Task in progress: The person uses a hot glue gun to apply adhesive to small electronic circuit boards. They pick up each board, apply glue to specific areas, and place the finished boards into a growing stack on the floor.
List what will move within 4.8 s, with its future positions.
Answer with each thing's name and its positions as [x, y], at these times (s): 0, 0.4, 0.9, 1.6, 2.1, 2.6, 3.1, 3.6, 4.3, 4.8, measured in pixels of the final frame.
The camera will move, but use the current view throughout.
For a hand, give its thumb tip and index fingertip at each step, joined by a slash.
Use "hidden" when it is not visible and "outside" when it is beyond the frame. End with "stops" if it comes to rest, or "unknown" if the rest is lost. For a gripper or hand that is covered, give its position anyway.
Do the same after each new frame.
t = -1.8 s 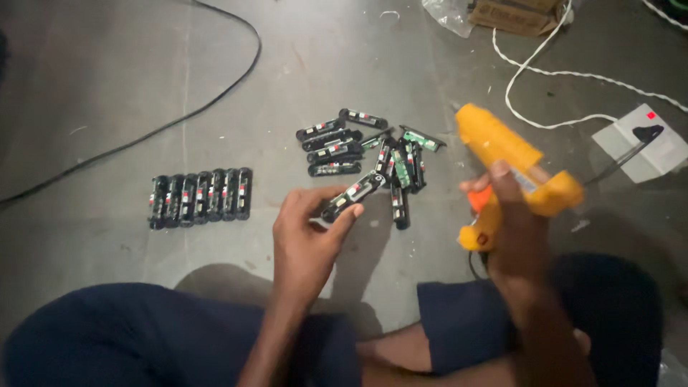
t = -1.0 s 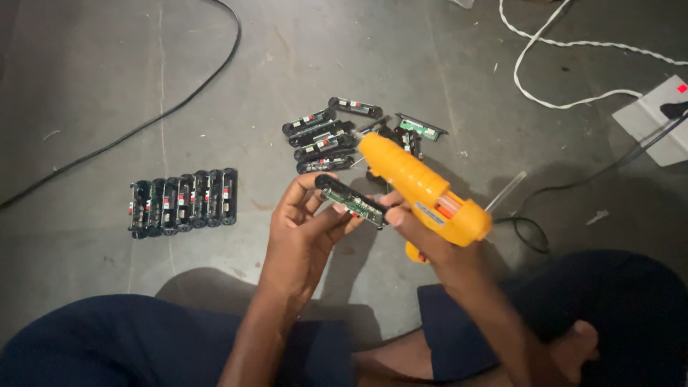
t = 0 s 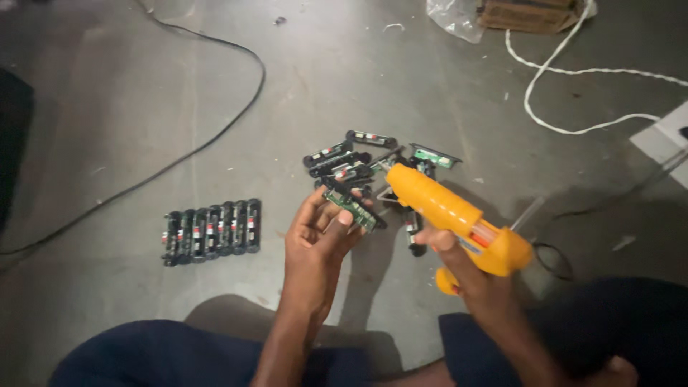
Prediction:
yellow hot glue gun: [455, 218] [432, 241] stops
green circuit board with black faceplate: [351, 204] [342, 197] [344, 199] [350, 198] [347, 197] [351, 195] [346, 194] [346, 195] [351, 197] [337, 196]
left hand: [348, 214]/[340, 186] [347, 211]/[337, 186] [356, 214]/[344, 187] [361, 216]/[348, 187] [357, 213]/[343, 185] [360, 218]/[346, 188] [359, 216]/[344, 185] [358, 216]/[343, 185] [361, 219]/[346, 189] [348, 212]/[329, 189]
right hand: [439, 235]/[427, 231] [418, 264]/[424, 249] [415, 263]/[420, 251] stops

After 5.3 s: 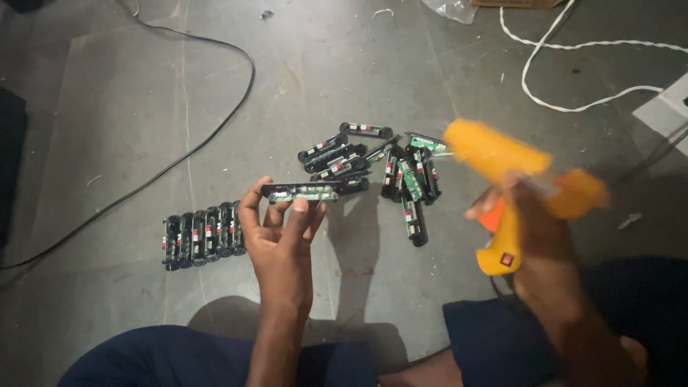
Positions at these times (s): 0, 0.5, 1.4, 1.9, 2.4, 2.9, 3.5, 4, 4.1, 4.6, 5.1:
yellow hot glue gun: [516, 177] [444, 193] [459, 190] [443, 206] [415, 235] [414, 235] [409, 237] [409, 238] [412, 238] [411, 234] [480, 208]
green circuit board with black faceplate: [302, 191] [366, 206] [385, 218] [340, 190] [341, 185] [348, 188] [347, 188] [344, 187] [345, 186] [340, 184] [323, 177]
left hand: [300, 204]/[269, 182] [357, 219]/[337, 191] [337, 215]/[367, 214] [314, 210]/[316, 200] [314, 206]/[309, 190] [325, 209]/[320, 194] [324, 210]/[318, 192] [320, 210]/[315, 191] [320, 210]/[315, 191] [313, 206]/[308, 189] [295, 204]/[292, 188]
right hand: [494, 166]/[478, 175] [421, 215]/[422, 197] [434, 213]/[439, 192] [421, 231]/[422, 220] [406, 265]/[395, 256] [394, 255]/[415, 247] [393, 262]/[425, 229] [395, 266]/[430, 229] [395, 263]/[424, 238] [391, 255]/[416, 242] [483, 228]/[456, 238]

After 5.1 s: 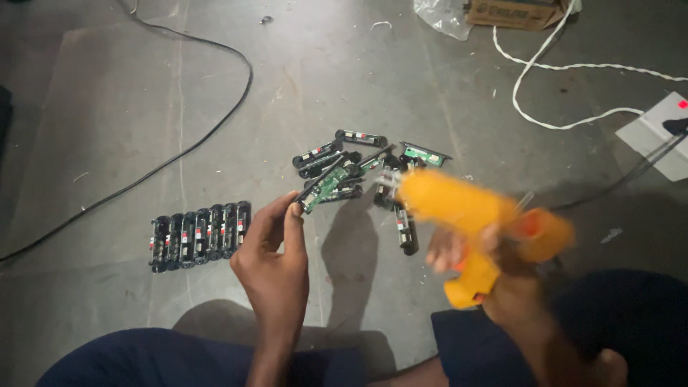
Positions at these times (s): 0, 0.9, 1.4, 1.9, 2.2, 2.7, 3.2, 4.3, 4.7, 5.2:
yellow hot glue gun: [478, 220] [422, 235] [423, 236] [422, 234] [425, 231] [436, 224] [439, 223] [435, 224] [496, 201] [428, 224]
green circuit board with black faceplate: [325, 184] [351, 190] [351, 191] [352, 191] [350, 190] [352, 191] [350, 193] [341, 190] [328, 182] [337, 186]
left hand: [296, 209]/[294, 192] [320, 214]/[318, 196] [321, 213]/[319, 196] [322, 213]/[320, 196] [322, 214]/[319, 195] [323, 214]/[320, 195] [321, 217]/[319, 198] [309, 215]/[306, 195] [296, 209]/[295, 192] [306, 209]/[304, 192]
right hand: [481, 239]/[454, 248] [404, 258]/[410, 245] [404, 256]/[420, 248] [403, 260]/[419, 249] [406, 253]/[418, 242] [414, 243]/[424, 233] [415, 244]/[425, 232] [416, 246]/[434, 233] [508, 212]/[473, 241] [412, 247]/[419, 233]

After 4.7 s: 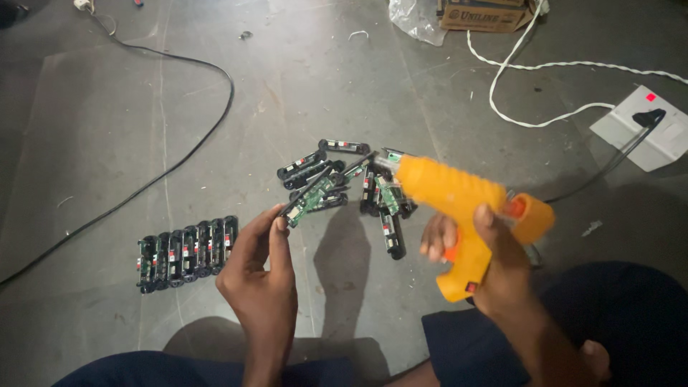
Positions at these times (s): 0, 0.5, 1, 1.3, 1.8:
yellow hot glue gun: [471, 206] [410, 232] [418, 225] stops
green circuit board with black faceplate: [310, 197] [319, 200] [325, 200] [324, 199] [330, 202]
left hand: [279, 225]/[277, 208] [288, 224]/[285, 208] [296, 227]/[294, 208] [295, 227]/[291, 207] [299, 226]/[296, 208]
right hand: [483, 217]/[453, 246] [396, 255]/[402, 241] [400, 248]/[412, 235] stops

